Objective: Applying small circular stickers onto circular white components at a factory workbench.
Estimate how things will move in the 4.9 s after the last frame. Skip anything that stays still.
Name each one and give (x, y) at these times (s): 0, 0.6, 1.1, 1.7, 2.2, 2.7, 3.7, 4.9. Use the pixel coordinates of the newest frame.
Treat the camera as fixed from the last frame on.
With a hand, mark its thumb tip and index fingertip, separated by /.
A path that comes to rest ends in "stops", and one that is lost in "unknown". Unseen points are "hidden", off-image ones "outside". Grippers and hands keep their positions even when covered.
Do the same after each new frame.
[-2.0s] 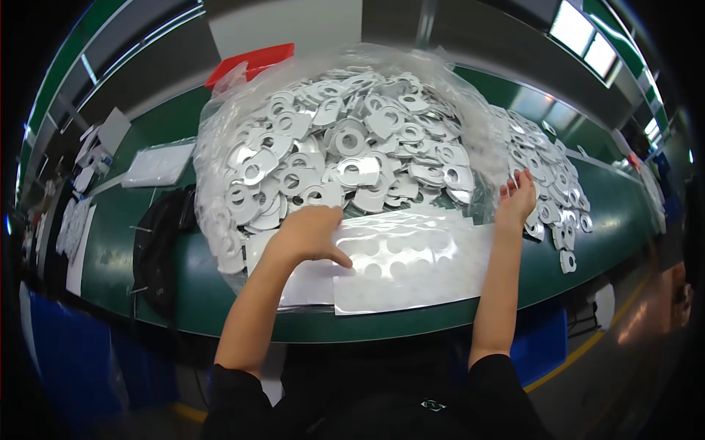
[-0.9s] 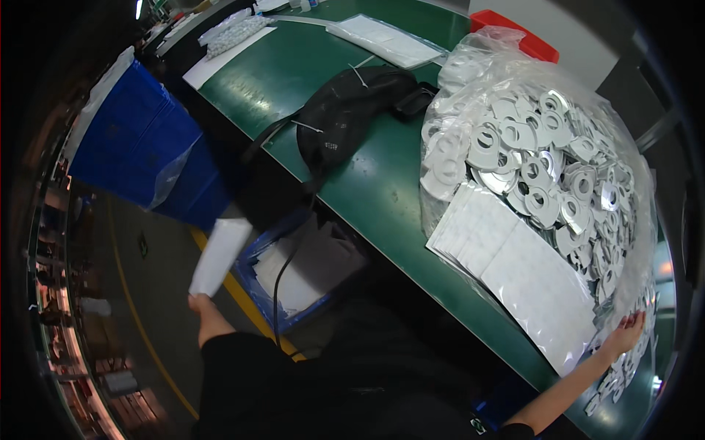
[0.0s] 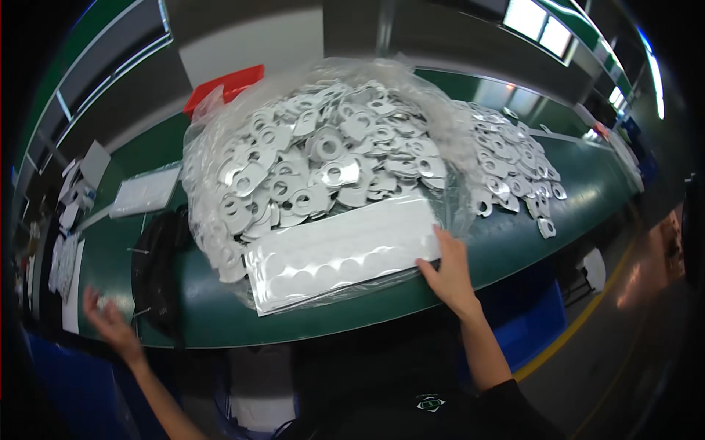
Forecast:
white plastic ring component: hidden hidden hidden hidden hidden (357, 104) (373, 199) (370, 202)
left hand: (109, 300)/(91, 288) (276, 200)/(253, 173) (242, 169)/(218, 162) (367, 210)/(360, 181) (357, 191)/(335, 161) (270, 172)/(256, 159) (355, 183)/(381, 185) (346, 187)/(381, 189)
right hand: (422, 261)/(438, 229) (420, 197)/(427, 163) (319, 151)/(345, 126) (390, 102)/(411, 105) (348, 98)/(351, 86) (353, 113)/(361, 110) (405, 195)/(400, 187) (406, 242)/(405, 237)

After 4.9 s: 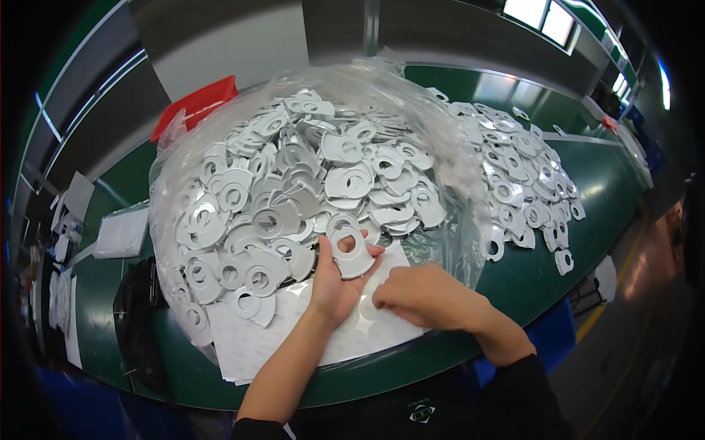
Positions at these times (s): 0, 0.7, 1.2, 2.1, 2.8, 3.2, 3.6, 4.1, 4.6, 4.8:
white plastic ring component: (350, 253) (364, 262) (362, 261) (358, 260) (370, 267) (373, 271) (372, 269) (387, 260) hidden hidden
white plastic ring component: (343, 224) (343, 224) (343, 224) (343, 224) (343, 224) (343, 224) (343, 224) (343, 224) (343, 224) (357, 238)
left hand: (319, 236)/(364, 234) (334, 238)/(377, 251) unknown
right hand: (392, 311)/(390, 306) (381, 249)/(388, 240) (380, 251)/(387, 243) (378, 261)/(374, 249) (386, 249)/(387, 252) (374, 251)/(398, 263) (379, 269)/(402, 255) (403, 233)/(408, 237) (404, 294)/(397, 275) (403, 304)/(397, 281)

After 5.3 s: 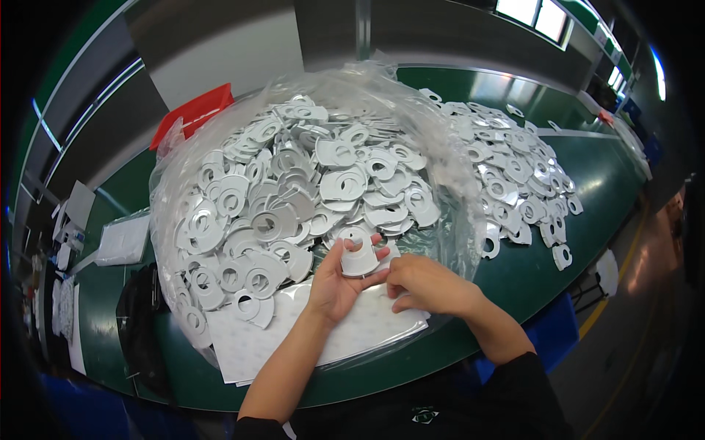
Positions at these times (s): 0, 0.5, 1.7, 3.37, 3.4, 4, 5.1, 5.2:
white plastic ring component: (356, 251) (356, 256) (361, 261) (371, 274) (371, 274) (368, 274) hidden hidden
white plastic ring component: (262, 275) (262, 275) (262, 275) (262, 275) (262, 275) (262, 275) (276, 270) (303, 268)
left hand: (339, 239)/(361, 239) (329, 239)/(367, 242) (332, 241)/(373, 251) (360, 250)/(387, 264) (354, 247)/(387, 265) (329, 238)/(382, 267) (274, 283)/(261, 278) (292, 273)/(281, 270)
right hand: (399, 310)/(402, 296) (408, 276)/(413, 270) (375, 253)/(377, 253) (376, 249)/(388, 253) (375, 249)/(389, 254) (382, 263)/(395, 260) (404, 319)/(400, 302) (403, 316)/(402, 302)

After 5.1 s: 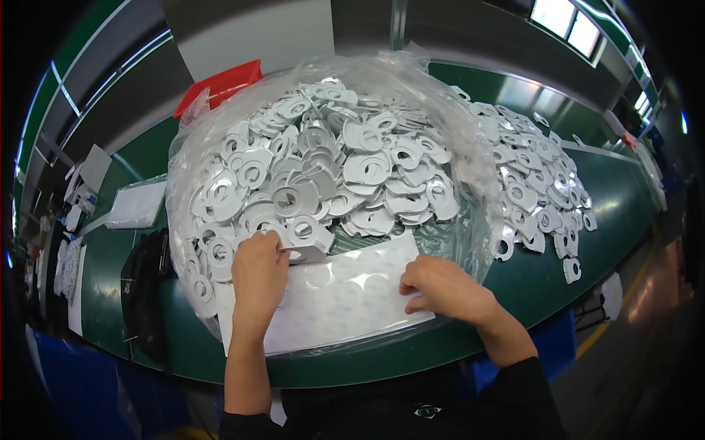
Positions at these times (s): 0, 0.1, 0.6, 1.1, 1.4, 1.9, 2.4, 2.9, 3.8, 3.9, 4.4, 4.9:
white plastic ring component: (289, 246) (317, 247) (364, 238) (383, 247) (377, 250) (377, 251) (377, 250) (375, 248) (386, 259) (386, 259) (382, 258) (453, 184)
left hand: (285, 260)/(273, 253) (305, 250)/(294, 247) (337, 218)/(367, 227) (363, 228)/(400, 228) (352, 225)/(391, 241) (352, 227)/(389, 240) (351, 227)/(388, 241) (345, 226)/(384, 237) (355, 231)/(409, 252) (356, 231)/(406, 253) (351, 225)/(395, 252) (388, 239)/(385, 227)
right hand: (411, 310)/(409, 292) (410, 307)/(411, 292) (415, 309)/(418, 299) (413, 225)/(411, 226) (391, 238)/(392, 240) (391, 239)/(391, 240) (390, 240)/(392, 243) (391, 242)/(394, 227) (389, 240)/(407, 249) (383, 245)/(412, 246) (398, 252)/(412, 248) (479, 193)/(471, 189)

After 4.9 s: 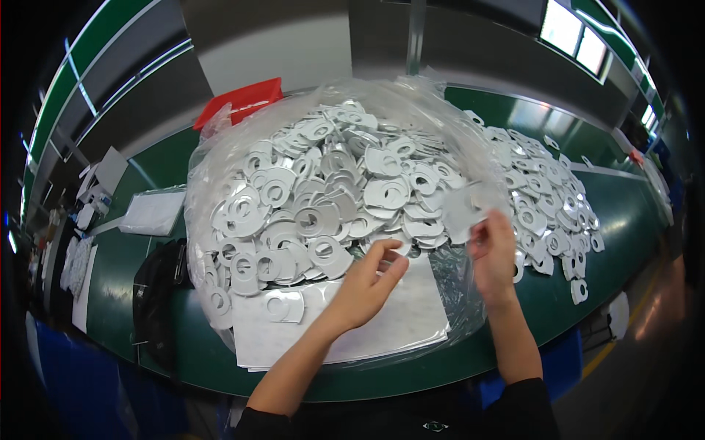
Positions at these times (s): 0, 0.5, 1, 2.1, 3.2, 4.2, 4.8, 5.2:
white plastic ring component: (329, 256) (331, 251) (382, 271) (385, 269) (384, 270) (390, 272) (396, 282) (395, 280)
left hand: (404, 261)/(400, 250) (335, 267)/(319, 231) (378, 255)/(386, 264) (359, 246)/(398, 259) (356, 247)/(397, 259) (395, 267)/(397, 256) (367, 251)/(405, 254) (360, 245)/(404, 253)
right hand: (491, 217)/(484, 214) (406, 288)/(402, 277) (398, 320)/(395, 298) (404, 259)/(409, 255) (399, 262)/(405, 260) (407, 260)/(404, 249) (402, 262)/(416, 269) (402, 278)/(420, 270)

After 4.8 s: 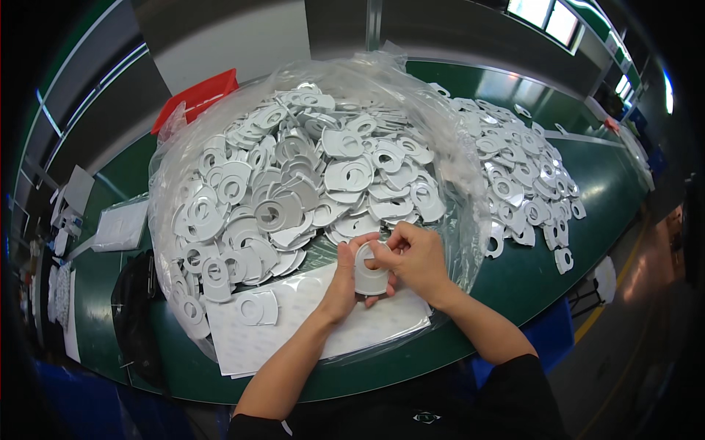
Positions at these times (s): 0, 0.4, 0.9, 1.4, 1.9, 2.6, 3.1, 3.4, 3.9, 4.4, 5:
white plastic ring component: (278, 213) (278, 213) (278, 213) (278, 213) (284, 230) (356, 252) (360, 257) stops
left hand: (335, 239)/(378, 238) (328, 233)/(377, 237) (337, 231)/(383, 240) (276, 221)/(251, 205) (301, 224)/(296, 233) (326, 234)/(367, 236) (329, 234)/(370, 244) (329, 234)/(372, 246) (331, 235)/(373, 246) (352, 240)/(370, 248) (356, 253)/(364, 247)
right hand: (374, 247)/(391, 253) (376, 264)/(395, 254) (383, 248)/(392, 250) (458, 183)/(455, 175) (383, 329)/(379, 314) (394, 341)/(384, 337) (376, 242)/(379, 232) (375, 243)/(381, 234) (374, 243)/(381, 235) (372, 244)/(379, 239) (381, 241)/(378, 218)

